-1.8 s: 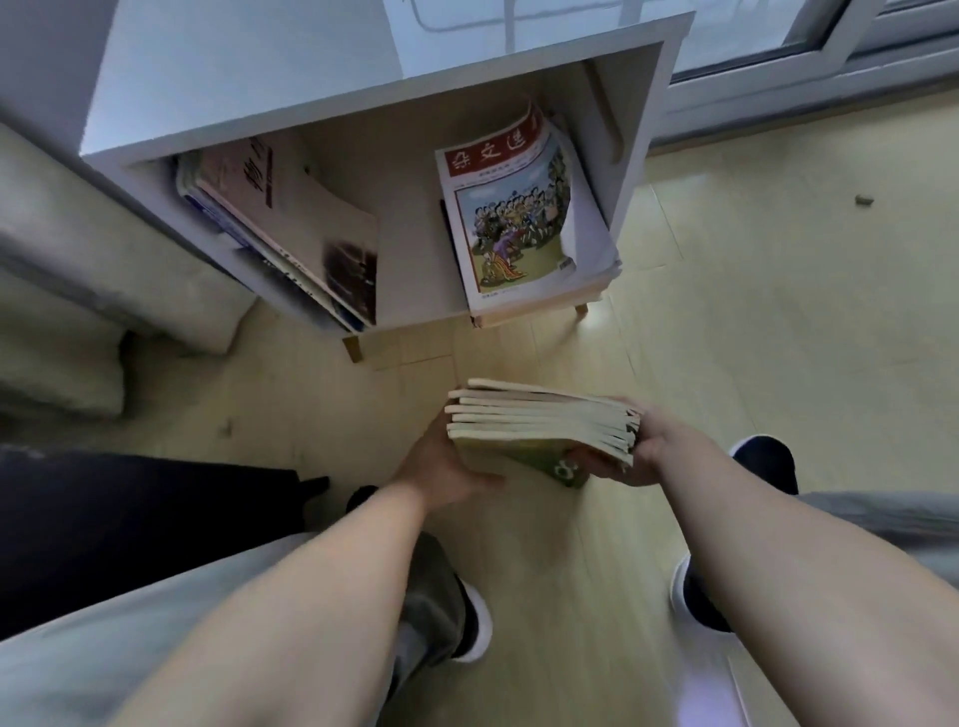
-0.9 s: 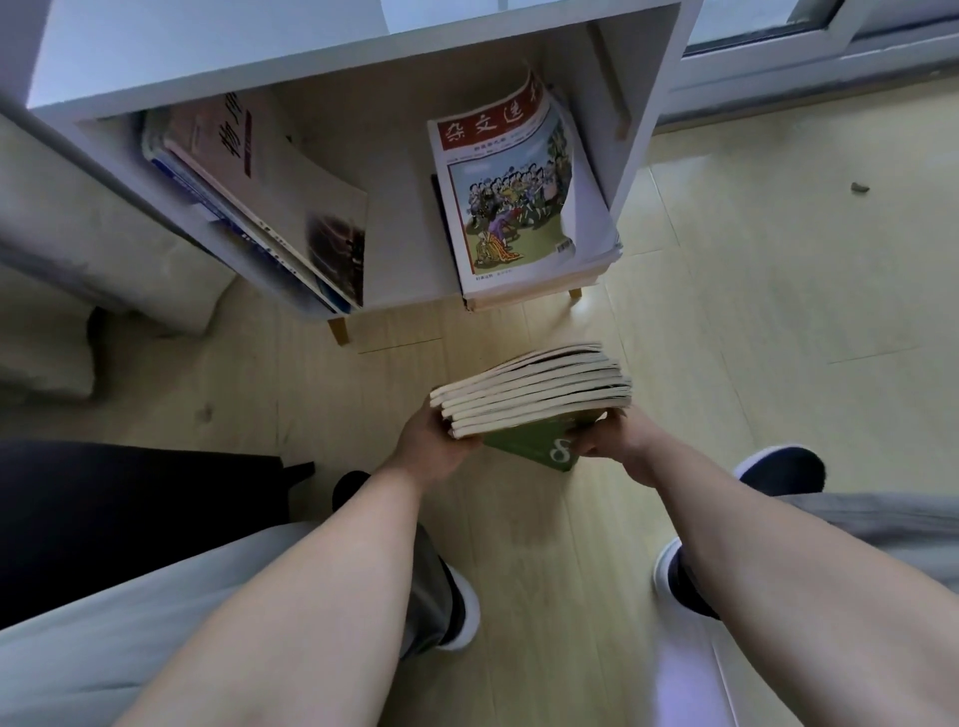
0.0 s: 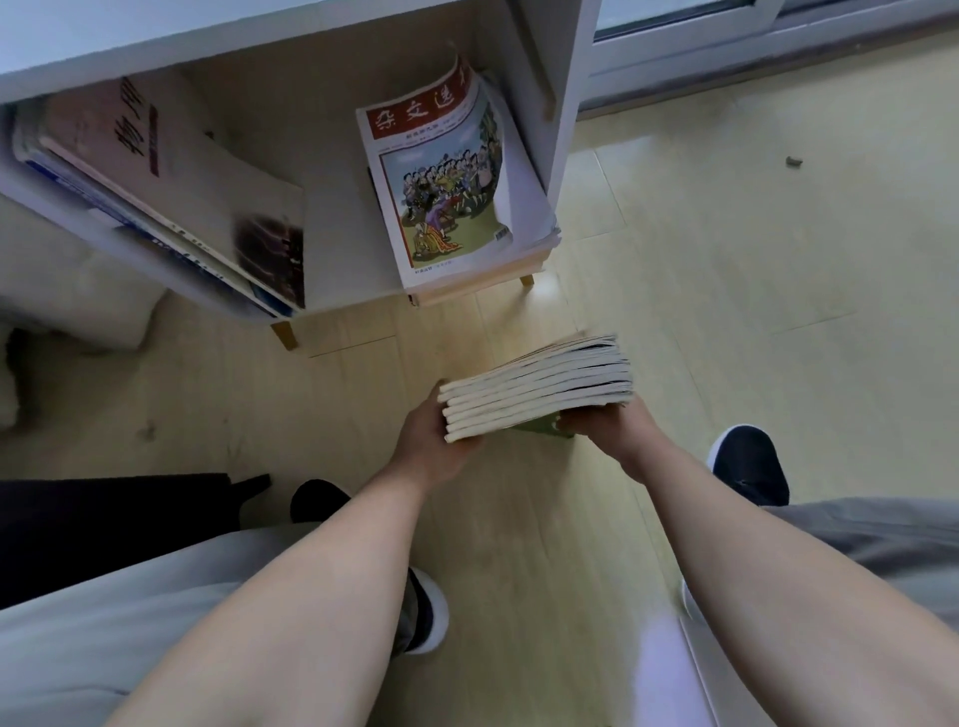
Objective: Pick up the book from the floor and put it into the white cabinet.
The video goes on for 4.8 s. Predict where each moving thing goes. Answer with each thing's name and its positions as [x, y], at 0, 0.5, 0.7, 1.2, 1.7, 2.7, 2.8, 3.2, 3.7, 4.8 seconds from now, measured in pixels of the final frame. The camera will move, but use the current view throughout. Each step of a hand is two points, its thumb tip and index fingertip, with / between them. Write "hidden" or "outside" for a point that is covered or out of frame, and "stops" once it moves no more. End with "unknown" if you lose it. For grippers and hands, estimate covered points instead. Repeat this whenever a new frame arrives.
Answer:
green English textbook 8: [536, 423] [528, 414] [540, 399] [656, 422] [685, 389] [870, 394] [892, 392] [862, 393] [789, 411] [702, 478]
green English textbook 7: hidden hidden hidden hidden hidden [686, 397] [688, 395] [684, 369] [749, 269] [768, 412]
left hand: [473, 434]/[477, 408] [483, 418]/[466, 387] [501, 408]/[490, 377] [626, 389]/[602, 405] [652, 383]/[643, 373] [662, 437]/[615, 413] [659, 438]/[614, 412] [619, 374]/[609, 369] [670, 296]/[672, 291] [689, 396]/[674, 372]
right hand: [562, 429]/[562, 384] [557, 403]/[560, 365] [580, 395]/[579, 364] [673, 435]/[677, 416] [712, 405]/[719, 382] [928, 428]/[943, 421] [949, 434]/outside [910, 433]/[922, 430] [842, 442]/[851, 427] [770, 457]/[767, 460]

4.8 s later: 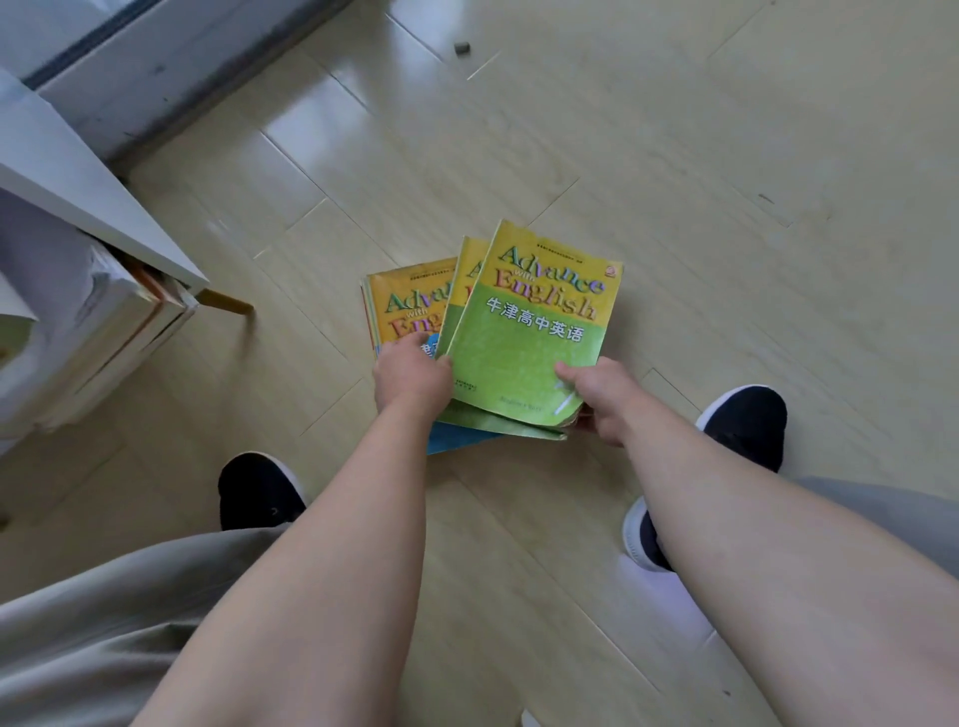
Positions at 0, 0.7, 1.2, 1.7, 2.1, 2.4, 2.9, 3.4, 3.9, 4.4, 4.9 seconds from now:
green English textbook 8: [502, 421] [456, 281] [438, 284] [447, 252] [429, 228] [417, 202] [421, 302] [435, 328] [387, 346] [419, 291] hidden
green English textbook 7: [532, 322] [540, 233] [523, 224] [547, 235] [540, 220] [519, 216] [521, 309] [541, 309] [465, 299] [499, 254] [540, 243]
light blue English textbook 9: [432, 345] [430, 343] [471, 334] [476, 296] [457, 279] [423, 266] [439, 366] [466, 401] [468, 416] [473, 349] [482, 286]
dark blue English textbook 10: hidden [503, 388] [503, 388] [442, 358] [437, 337] [460, 351] [410, 309] [412, 331] hidden hidden hidden
red English textbook 11: hidden hidden hidden hidden [422, 410] [422, 410] [422, 410] [422, 410] [422, 410] [422, 410] [405, 345]
left hand: [442, 353]/[425, 332] [377, 376]/[358, 377] [423, 303]/[424, 279] [438, 399]/[387, 411] [389, 342]/[377, 329] [434, 318]/[433, 297] [413, 376]/[420, 351] [408, 361]/[418, 368] [440, 371]/[436, 371] [362, 328]/[384, 354] [377, 385]/[361, 387]
right hand: [546, 369]/[553, 369] [563, 272]/[568, 263] [547, 277]/[550, 267] [558, 273]/[575, 272] [536, 260]/[553, 262] [515, 262]/[503, 266] [533, 362]/[518, 353] [551, 372]/[543, 355] [513, 348]/[503, 334] [526, 303]/[537, 286] [550, 284]/[545, 298]

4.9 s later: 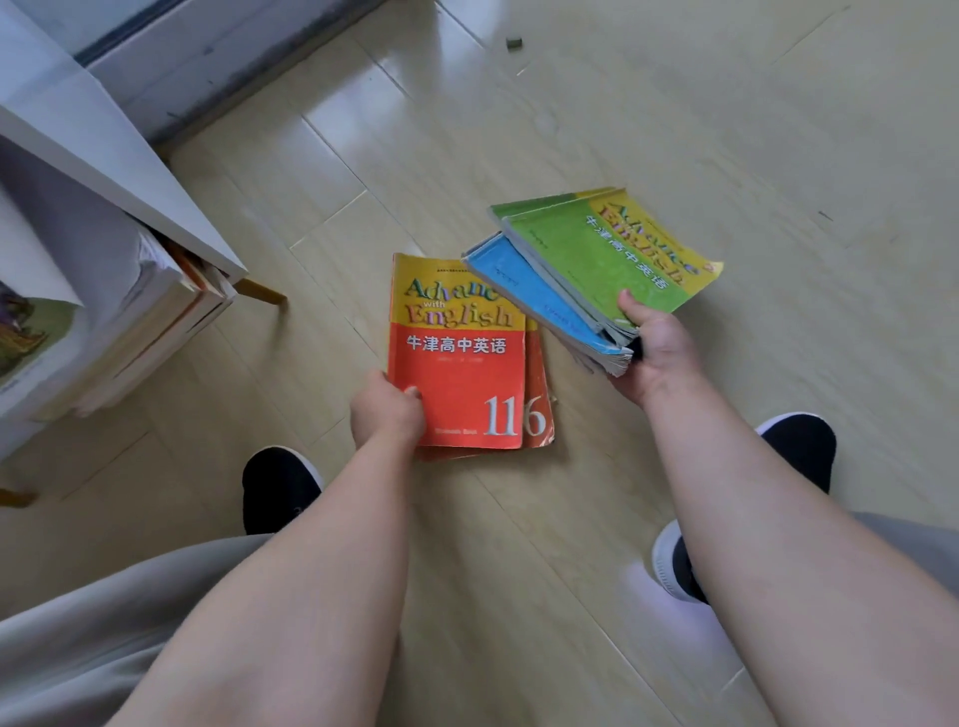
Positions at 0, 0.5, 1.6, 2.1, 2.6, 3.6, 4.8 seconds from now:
green English textbook 7: [611, 255] [608, 238] [656, 275] [549, 378] [549, 378] hidden hidden
light blue English textbook 9: [532, 292] [521, 323] [556, 350] [539, 435] [539, 435] [539, 435] [523, 466]
red English textbook 11: [458, 354] [454, 298] [551, 389] [535, 468] [535, 468] [535, 468] [515, 493]
dark orange English textbook 6: [536, 393] [536, 393] [406, 235] [508, 206] [549, 258] hidden hidden
orange English textbook 5: hidden hidden hidden hidden [463, 218] [554, 315] [543, 335]
left hand: [410, 385]/[393, 385] [452, 292]/[452, 267] [377, 268]/[363, 270] [456, 261]/[446, 249] [444, 277]/[472, 296] [471, 334]/[441, 315] [502, 368]/[485, 348]
right hand: [601, 294]/[593, 308] [603, 291]/[584, 294] [623, 333]/[625, 320] [646, 276]/[619, 302] [601, 280]/[597, 270] [643, 311]/[605, 339] [557, 386]/[573, 365]

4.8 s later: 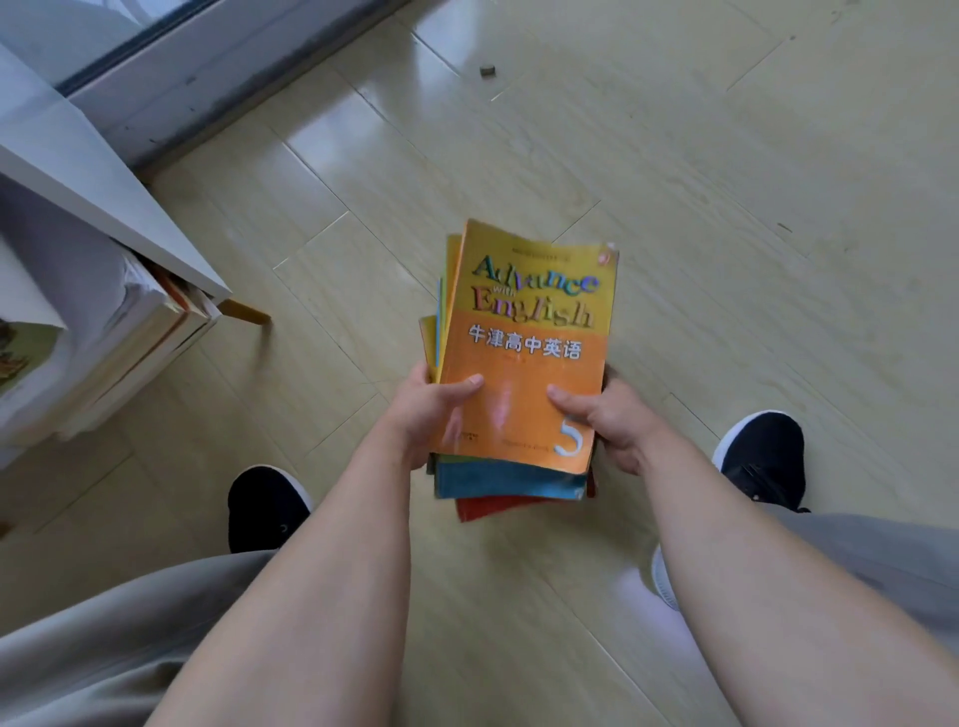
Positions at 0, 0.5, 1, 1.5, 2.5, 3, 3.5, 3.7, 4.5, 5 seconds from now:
orange English textbook 5: [524, 349] [520, 363] [522, 364] [524, 362] [518, 375] [518, 372] [533, 371] [533, 371] [498, 435] outside
left hand: [485, 383]/[469, 363] [482, 363]/[463, 287] [486, 398]/[464, 298] [493, 398]/[465, 299] [440, 298]/[468, 300] [439, 299]/[470, 306] [497, 350]/[495, 284] [498, 342]/[493, 280] [459, 388]/[463, 329] outside
right hand: [539, 398]/[555, 378] [565, 353]/[587, 279] [584, 368]/[604, 236] [586, 371]/[589, 266] [575, 408]/[556, 309] [583, 388]/[561, 305] [577, 381]/[560, 306] [591, 348]/[589, 278] [561, 363]/[529, 323] outside

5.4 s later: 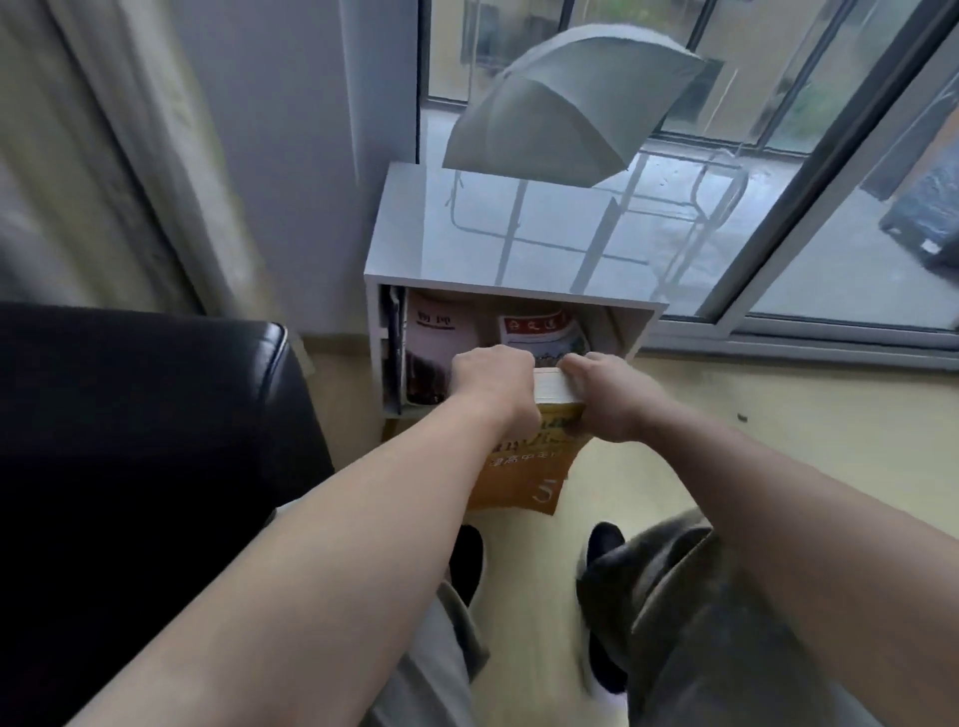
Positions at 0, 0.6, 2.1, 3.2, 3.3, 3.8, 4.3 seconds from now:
orange English textbook 5: [527, 462] [477, 415] [505, 381] [514, 368] [514, 369] [506, 372] [494, 373]
pink physics textbook: [439, 345] [439, 345] [428, 347] [422, 368] [423, 368] [417, 366] [435, 370]
left hand: [521, 408]/[524, 381] [463, 419]/[445, 387] [430, 369]/[429, 369] [434, 355]/[420, 364] [431, 362]/[417, 369] [434, 368]/[424, 370] [430, 383]/[424, 391]
right hand: [571, 429]/[560, 375] [470, 324]/[469, 389] [495, 333]/[502, 342] [498, 315]/[506, 324] [498, 315]/[507, 326] [500, 316]/[511, 326] [495, 307]/[498, 319]

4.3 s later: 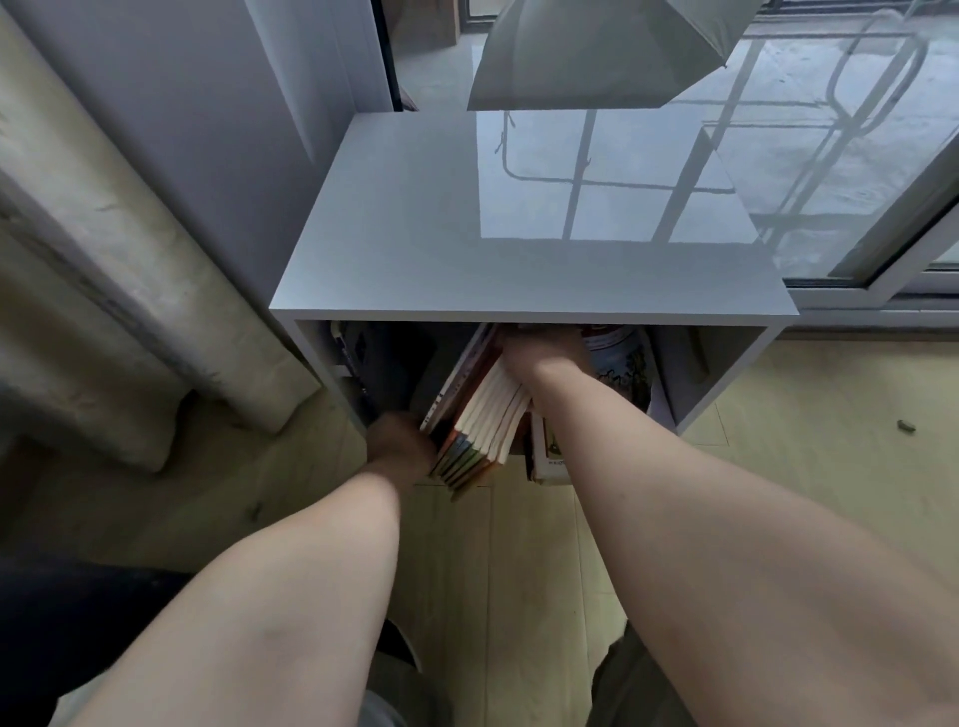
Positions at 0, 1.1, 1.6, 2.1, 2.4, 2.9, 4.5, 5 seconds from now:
orange English textbook 5: [501, 427] [517, 430] [519, 431] [517, 432] [495, 420] [484, 402] hidden hidden
pink physics textbook: [462, 378] [439, 382] [431, 381] [435, 380] [415, 379] [432, 371] hidden hidden
left hand: [427, 423]/[423, 430] [423, 395]/[406, 425] [413, 415]/[397, 416] [411, 398]/[406, 412] [399, 420]/[393, 414] [416, 406]/[421, 401] unknown
right hand: [501, 326]/[506, 343] [501, 334]/[518, 351] [497, 332]/[517, 347] [511, 326]/[520, 338] [503, 321]/[508, 338] [472, 309]/[483, 327] unknown

